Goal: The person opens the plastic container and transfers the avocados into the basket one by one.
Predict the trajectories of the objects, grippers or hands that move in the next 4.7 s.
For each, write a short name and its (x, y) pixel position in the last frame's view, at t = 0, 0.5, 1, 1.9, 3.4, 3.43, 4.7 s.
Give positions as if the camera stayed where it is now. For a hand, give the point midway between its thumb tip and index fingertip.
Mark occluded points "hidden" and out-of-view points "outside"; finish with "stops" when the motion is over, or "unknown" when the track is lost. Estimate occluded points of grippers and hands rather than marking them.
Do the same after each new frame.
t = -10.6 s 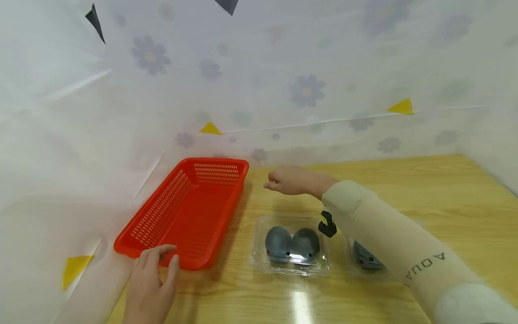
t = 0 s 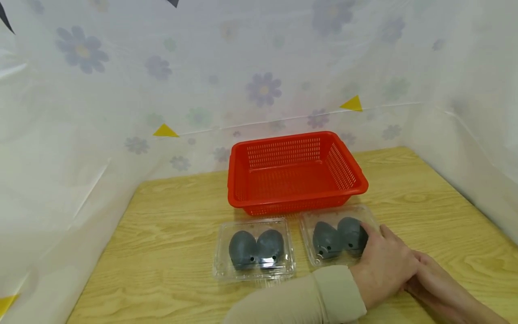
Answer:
dark green avocado: (352, 234) (352, 234) (352, 234) (352, 234) (352, 234) (352, 234) (351, 255)
left hand: (403, 273) (404, 271) (399, 235) (346, 237) (310, 200) (310, 199) (291, 216)

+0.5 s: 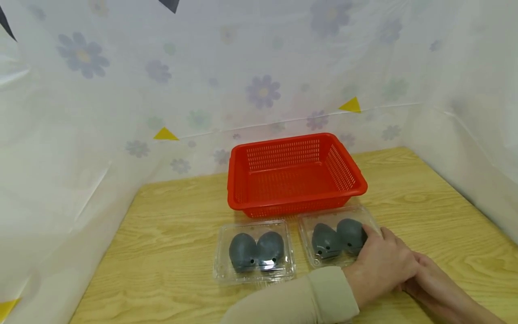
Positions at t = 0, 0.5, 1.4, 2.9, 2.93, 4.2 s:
dark green avocado: (351, 235) (351, 235) (351, 235) (351, 235) (351, 235) (348, 256)
left hand: (404, 272) (398, 235) (346, 238) (310, 201) (309, 201) (291, 217)

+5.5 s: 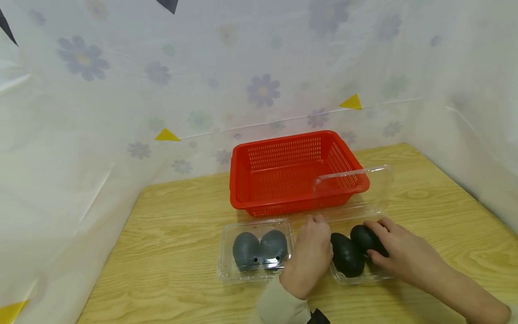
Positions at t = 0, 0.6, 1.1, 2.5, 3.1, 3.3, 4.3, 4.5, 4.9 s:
clear plastic clamshell container: (359, 238) (368, 238) (375, 236) (383, 237) (387, 237) stops
dark green avocado: (369, 243) (377, 241) (381, 237) (392, 233) (399, 228) (400, 225) (385, 176) (379, 166) hidden
left hand: (325, 231) (330, 225) (340, 222) (347, 225) (374, 238) (377, 241) stops
right hand: (367, 240) (377, 237) (379, 236) (390, 233) (396, 228) (397, 224) (381, 178) (376, 166) unknown

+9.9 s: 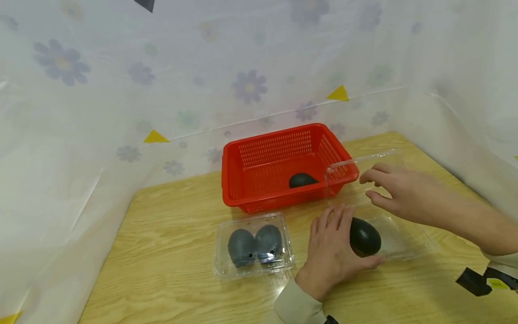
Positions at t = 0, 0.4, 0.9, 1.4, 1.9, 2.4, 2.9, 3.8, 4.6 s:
dark green avocado: (364, 237) (364, 237) (364, 238) (370, 233) (373, 234) (374, 233) (378, 222) (376, 199) (352, 177)

